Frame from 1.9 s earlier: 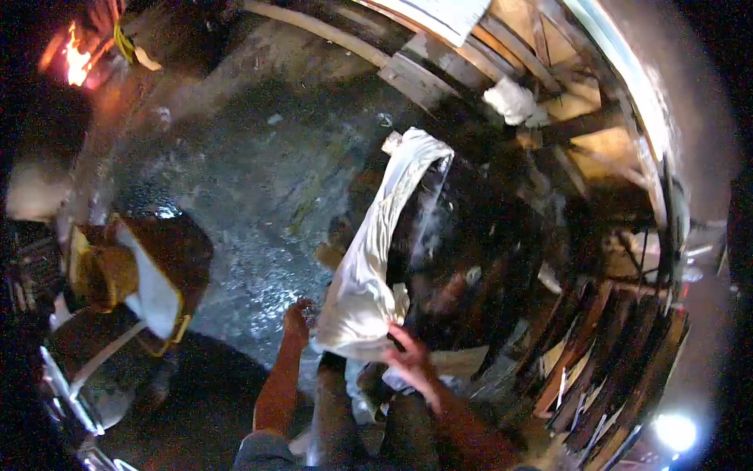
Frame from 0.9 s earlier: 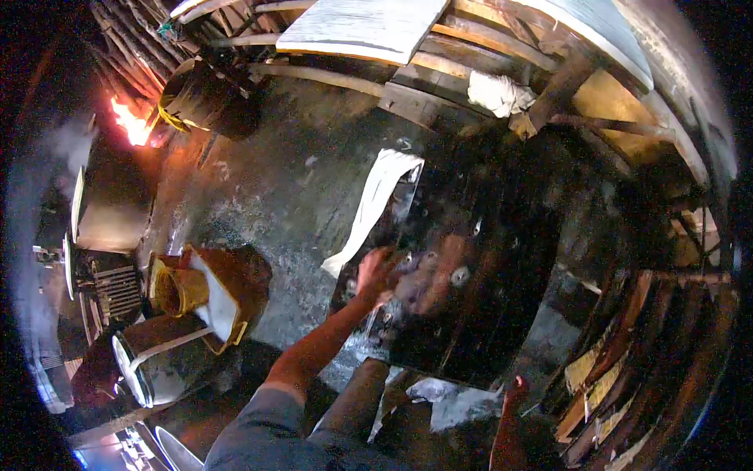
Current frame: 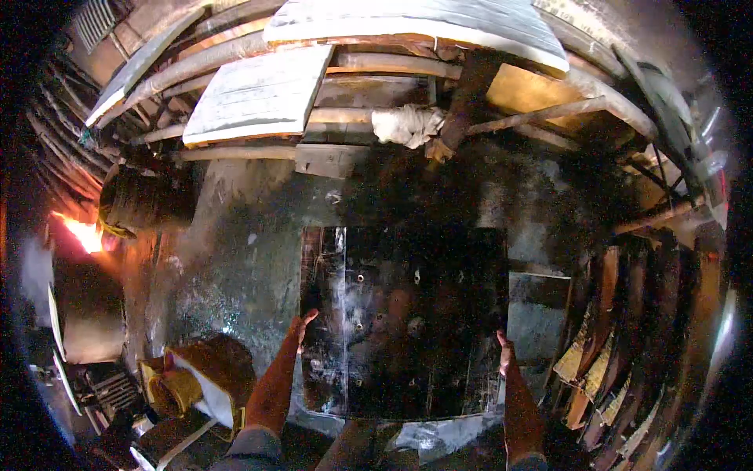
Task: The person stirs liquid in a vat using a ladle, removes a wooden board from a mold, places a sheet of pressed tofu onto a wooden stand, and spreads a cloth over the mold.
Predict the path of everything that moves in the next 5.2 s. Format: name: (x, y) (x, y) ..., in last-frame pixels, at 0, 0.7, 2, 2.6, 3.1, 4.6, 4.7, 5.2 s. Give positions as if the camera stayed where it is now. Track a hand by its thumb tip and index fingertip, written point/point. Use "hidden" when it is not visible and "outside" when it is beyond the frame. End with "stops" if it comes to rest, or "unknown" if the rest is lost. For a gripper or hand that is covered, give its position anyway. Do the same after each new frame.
white cloth: (403, 319) (403, 319) (403, 319) (403, 319) (403, 319) (350, 279) (368, 295) (596, 321)
dark wooden mold with grid bottom: (404, 324) (451, 398) hidden hidden hidden hidden hidden hidden
left hand: (317, 311)/(314, 311) (284, 390)/(294, 371) unknown
right hand: (501, 335)/(497, 334) (569, 442)/(569, 419) unknown

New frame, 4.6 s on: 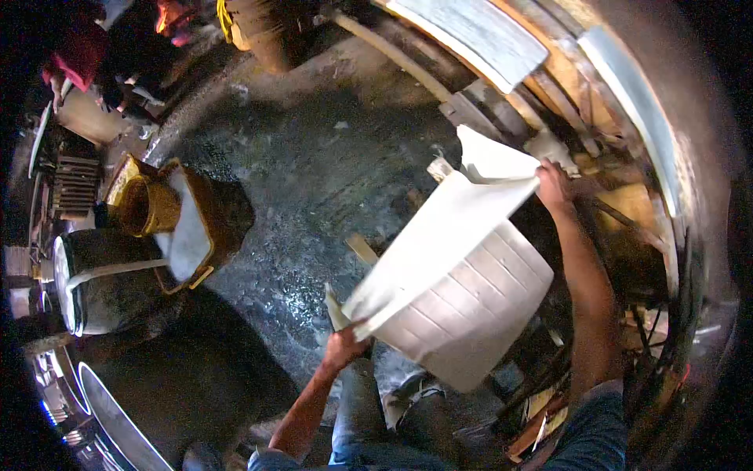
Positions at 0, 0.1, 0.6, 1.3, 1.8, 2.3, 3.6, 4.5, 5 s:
white cloth: (445, 230) (447, 254) (578, 388) (572, 342) stops
pressed tofu slab: (476, 312) (476, 312) (476, 312) (492, 289) (482, 290) (481, 293) (408, 35) outside outside
left hand: (369, 341)/(361, 328) (407, 375)/(404, 364) outside (417, 258)/(399, 228) (440, 244)/(426, 228) (440, 250)/(424, 231) outside outside outside
right hand: (543, 180)/(541, 173) (585, 219)/(586, 216) (699, 340)/(704, 337) (492, 375)/(492, 372) (508, 340)/(507, 339) (512, 327)/(510, 325) (602, 176)/(597, 191) outside outside/(593, 19)

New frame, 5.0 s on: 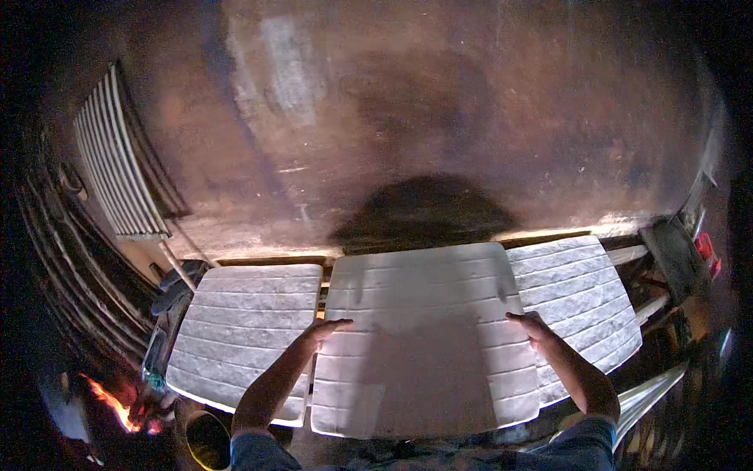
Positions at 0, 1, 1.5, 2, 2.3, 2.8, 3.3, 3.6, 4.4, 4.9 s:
white cloth: (638, 400) (638, 400) (638, 400) (638, 400) (638, 400) (615, 431) (631, 439) hidden hidden hidden
pressed tofu slab: (424, 341) (418, 358) (444, 358) stops
left hand: (349, 328)/(345, 327) (325, 384)/(328, 377) (347, 454)/(346, 441) outside outside (637, 429)/(633, 429) (659, 422)/(655, 420) unknown
right hand: (507, 317)/(511, 320) (514, 394)/(517, 386) outside unknown

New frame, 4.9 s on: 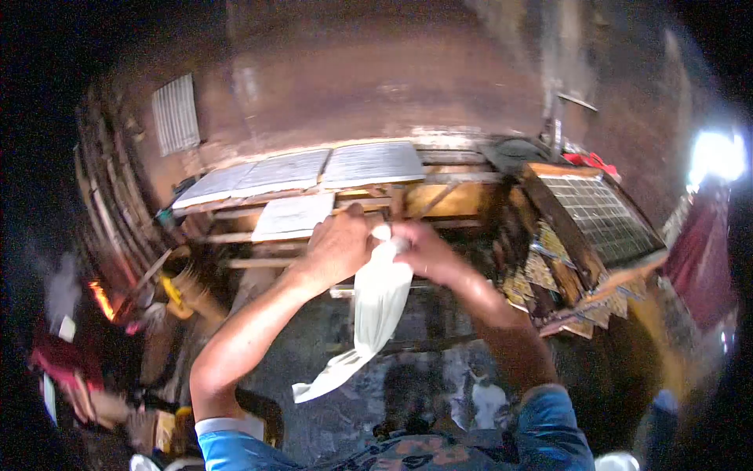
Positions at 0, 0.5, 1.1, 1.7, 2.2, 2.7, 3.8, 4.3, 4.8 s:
white cloth: (376, 300) (625, 103) (602, 232) (602, 232) (602, 232) (602, 232) (397, 335) (473, 362) (419, 412)
dark wooden mold with grid bottom: (592, 221) (592, 221) (596, 225) (524, 281) (439, 299) (399, 317) stops
left hand: (375, 243)/(375, 225) (525, 201)/(523, 191) (597, 271)/(590, 275) (458, 254)/(456, 264) (370, 323)/(372, 321) (343, 325)/(343, 321) (399, 337)/(389, 338) (437, 341)/(434, 335) (315, 344)/(329, 339)
right hand: (395, 262)/(376, 235) (665, 73)/(664, 55) (652, 297)/(654, 293) (624, 306)/(619, 300) (512, 280)/(515, 271) (469, 327)/(470, 327) (432, 366)/(435, 365) (500, 368)/(505, 359) (515, 391)/(514, 390)

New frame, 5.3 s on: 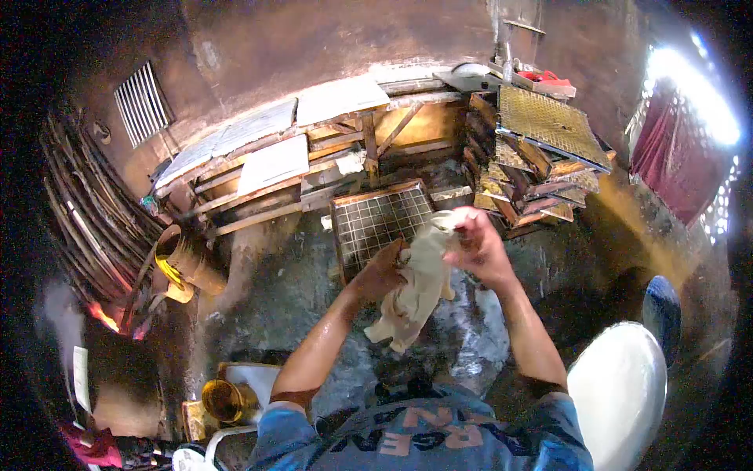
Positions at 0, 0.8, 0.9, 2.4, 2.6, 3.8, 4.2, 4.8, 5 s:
white cloth: (418, 283) (377, 244) (391, 227) (367, 260) (368, 228) (411, 236) (397, 177) (358, 122) (348, 101)
left hand: (414, 275)/(421, 255) (267, 178)/(273, 176) (278, 156)/(288, 157) (290, 250)/(285, 228) (240, 230)/(238, 227) (227, 286)/(224, 280) (166, 170)/(185, 180) (227, 68)/(216, 51) (225, 47)/(215, 36)
right hand: (447, 250)/(456, 221) (464, 224)/(465, 225) (487, 201)/(486, 200) (472, 225)/(478, 211) (520, 86)/(505, 68) (627, 154)/(626, 137) (577, 87)/(568, 98) outside outside

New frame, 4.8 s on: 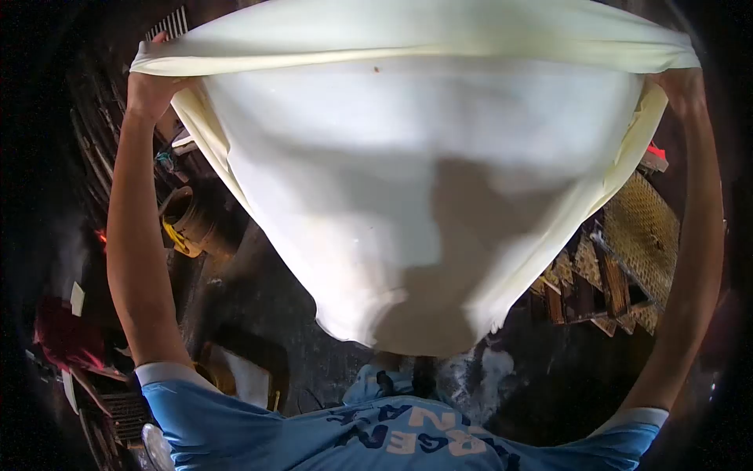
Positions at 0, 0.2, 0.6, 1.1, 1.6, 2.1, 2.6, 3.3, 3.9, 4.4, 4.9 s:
white cloth: (412, 165) (408, 123) (400, 84) (419, 168) (415, 285) (411, 299) (417, 274) stops
left hand: (186, 63)/(172, 34) (199, 19)/(189, 1) (212, 25)/(203, 10) (233, 139)/(252, 140) (255, 321)/(255, 314) (274, 357)/(277, 357) (358, 346)/(355, 345) (387, 323)/(392, 326) (648, 458)/(667, 440) unknown

